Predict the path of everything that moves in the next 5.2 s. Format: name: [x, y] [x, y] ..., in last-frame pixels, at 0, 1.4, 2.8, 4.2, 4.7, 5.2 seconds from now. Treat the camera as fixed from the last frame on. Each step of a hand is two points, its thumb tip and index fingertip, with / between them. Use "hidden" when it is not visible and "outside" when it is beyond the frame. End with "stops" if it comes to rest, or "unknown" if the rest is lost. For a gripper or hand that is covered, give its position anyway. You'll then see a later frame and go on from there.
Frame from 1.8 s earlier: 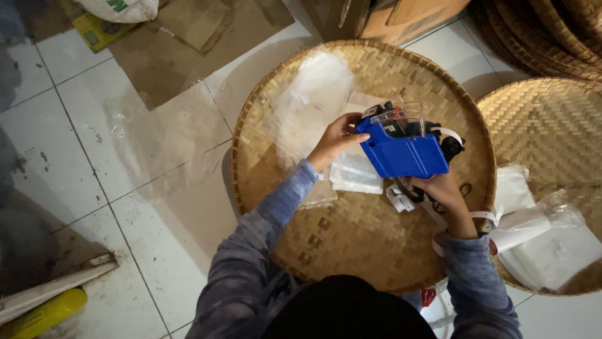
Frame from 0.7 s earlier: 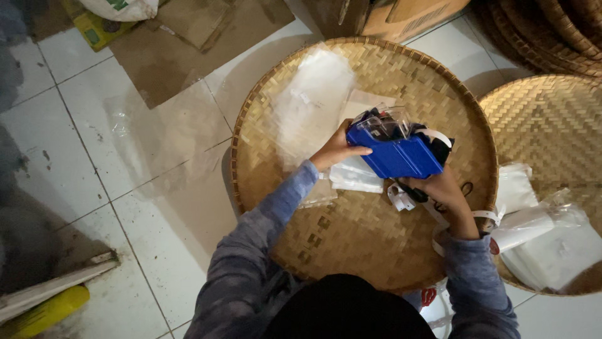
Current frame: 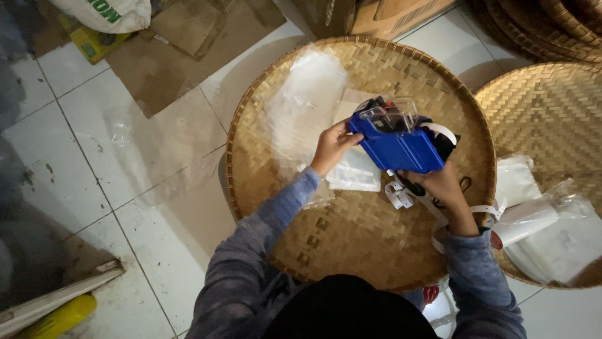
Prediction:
left hand: [360, 136]/[357, 119] [346, 134]/[345, 133] [355, 142]/[355, 135] [357, 140]/[357, 126] stops
right hand: [403, 172]/[410, 161] [406, 173]/[417, 154] [409, 184]/[420, 159] stops

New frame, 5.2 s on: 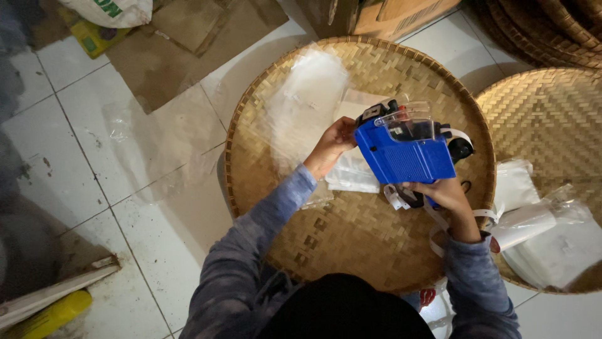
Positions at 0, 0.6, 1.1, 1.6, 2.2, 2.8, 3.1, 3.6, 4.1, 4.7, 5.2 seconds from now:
blue price label gun: [406, 151] [411, 152] [430, 149] [453, 151] [453, 147] [410, 141] [407, 137] [389, 143] [363, 160] [356, 168] [358, 165]
left hand: [356, 142]/[357, 127] [374, 147]/[370, 137] [378, 152]/[377, 127] [361, 135]/[358, 118] [391, 173]/[393, 155] [374, 168]/[374, 140] [374, 172]/[367, 124] [356, 153]/[350, 117] [397, 196]/[389, 166] [381, 192]/[370, 180] [377, 178]/[370, 164]
right hand: [408, 185]/[414, 165] [409, 196]/[401, 190] [415, 181]/[426, 160] [426, 183]/[440, 163] [417, 183]/[425, 165] [396, 180]/[399, 172] [392, 177]/[396, 168] [383, 179]/[388, 164] [381, 189]/[389, 162] [377, 193]/[376, 169] [375, 189]/[384, 172]

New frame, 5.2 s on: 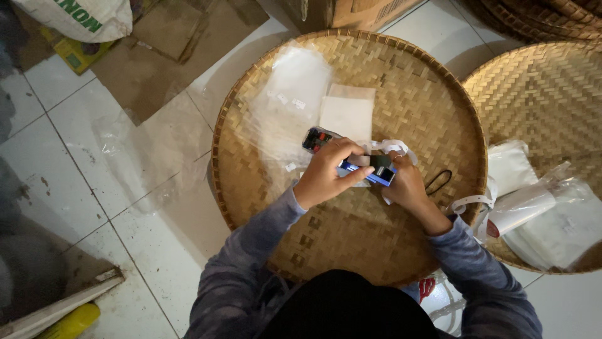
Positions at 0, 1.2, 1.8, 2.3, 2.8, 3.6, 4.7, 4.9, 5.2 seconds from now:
blue price label gun: [353, 158] [352, 154] [354, 156] [359, 151] [360, 149] [373, 143] [407, 129] [395, 136] [389, 139]
left hand: [371, 171]/[363, 157] [370, 185]/[389, 168] [360, 164]/[352, 146] [355, 157]/[340, 142] [356, 159]/[347, 144] [362, 151]/[352, 122] [334, 130]/[335, 113] [330, 125]/[333, 117] [327, 122]/[320, 115]
right hand: [373, 181]/[381, 163] [377, 174]/[378, 158] [377, 180]/[373, 156] [382, 174]/[387, 160] [380, 173]/[388, 155] [387, 173]/[389, 158] [398, 169]/[396, 160] [391, 175]/[393, 161] [392, 174]/[392, 161]

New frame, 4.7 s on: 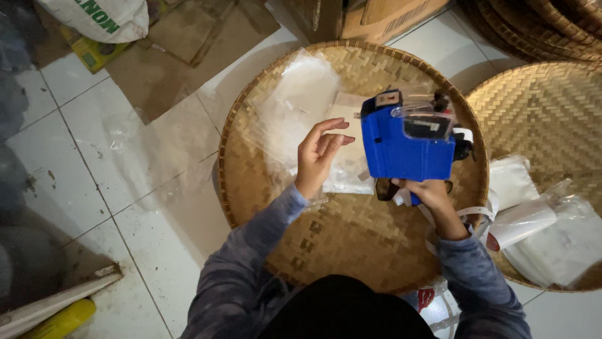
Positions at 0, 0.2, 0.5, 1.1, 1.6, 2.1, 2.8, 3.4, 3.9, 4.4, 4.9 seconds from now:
blue price label gun: [410, 141] [398, 147] [393, 150] [400, 145] [396, 145] [373, 167] [446, 123] [404, 134] [413, 126] [410, 127] [428, 130]
left hand: [340, 138]/[341, 122] [336, 133]/[339, 125] [333, 131]/[326, 123] [331, 127]/[320, 122] [335, 129]/[328, 119] [331, 128]/[328, 122] [342, 130]/[335, 117] [344, 151]/[331, 132] [340, 141]/[331, 126] [339, 141]/[321, 127] [338, 141]/[322, 132]
right hand: [400, 180]/[399, 171] [394, 185]/[396, 172] [395, 185]/[395, 172] [400, 179]/[404, 164] [396, 177]/[402, 161] [400, 191]/[402, 177] [426, 163]/[441, 149] [403, 167]/[417, 151] [407, 159]/[424, 142] [406, 159]/[422, 141] [416, 162]/[427, 152]

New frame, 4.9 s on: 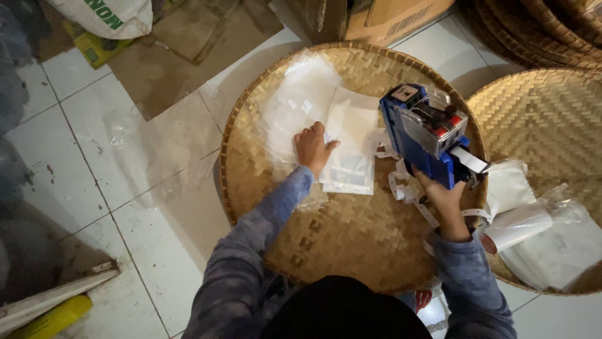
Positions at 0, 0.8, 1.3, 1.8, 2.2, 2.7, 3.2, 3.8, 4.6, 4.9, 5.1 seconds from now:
blue price label gun: [428, 135] [414, 138] [384, 149] [393, 151] [465, 127] [471, 114] [415, 116] [368, 119] [365, 107] [361, 111] [360, 114]
clear plastic bag: [350, 143] [352, 140] [353, 141] [352, 124] [303, 112] [309, 102] [309, 102] hidden hidden hidden hidden
left hand: [338, 143]/[323, 134] [333, 135]/[324, 137] [330, 132]/[327, 135] [329, 128]/[327, 129] [283, 116]/[280, 101] [327, 133]/[325, 120] [332, 136]/[334, 119] [337, 124]/[338, 108] [325, 122]/[328, 104] [324, 122]/[327, 105] [328, 121]/[326, 111]
right hand: [416, 166]/[427, 156] [410, 171]/[420, 159] [400, 179]/[408, 161] [402, 180]/[411, 161] [429, 162]/[446, 153] [433, 152]/[451, 141] [412, 154]/[428, 153] [381, 146]/[389, 132] [372, 140]/[382, 130] [372, 142]/[379, 129] [373, 145]/[382, 132]

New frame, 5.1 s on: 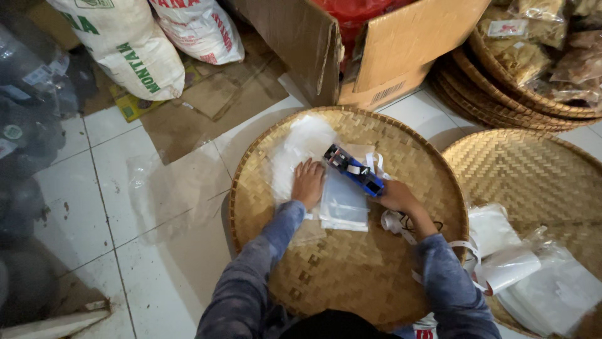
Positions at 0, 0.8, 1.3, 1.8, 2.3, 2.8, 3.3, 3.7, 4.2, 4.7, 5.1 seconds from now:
blue price label gun: [355, 170] [359, 175] [358, 175] [359, 175] [358, 176] [358, 176] [357, 183] [375, 170] [469, 161] [419, 184] [431, 192]
clear plastic bag: [345, 193] [345, 193] [345, 193] [345, 193] [345, 193] [345, 193] [345, 193] [345, 193] [345, 193] [353, 191] [349, 160]
left hand: [326, 176]/[324, 167] [334, 180]/[326, 180] [338, 186]/[325, 186] [332, 186]/[326, 185] [341, 184]/[332, 180] [342, 189]/[329, 189] [340, 186]/[334, 185] [343, 185]/[334, 187] [353, 187]/[345, 191] [358, 183]/[355, 187] [351, 170]/[350, 172]
right hand: [368, 199]/[375, 187] [370, 201]/[379, 190] [370, 201]/[377, 188] [371, 201]/[377, 187] [372, 202]/[377, 189] [371, 203]/[377, 188] [373, 205]/[379, 193] [385, 196]/[388, 186] [446, 198]/[450, 193] [443, 209]/[446, 196] [451, 219]/[460, 208]

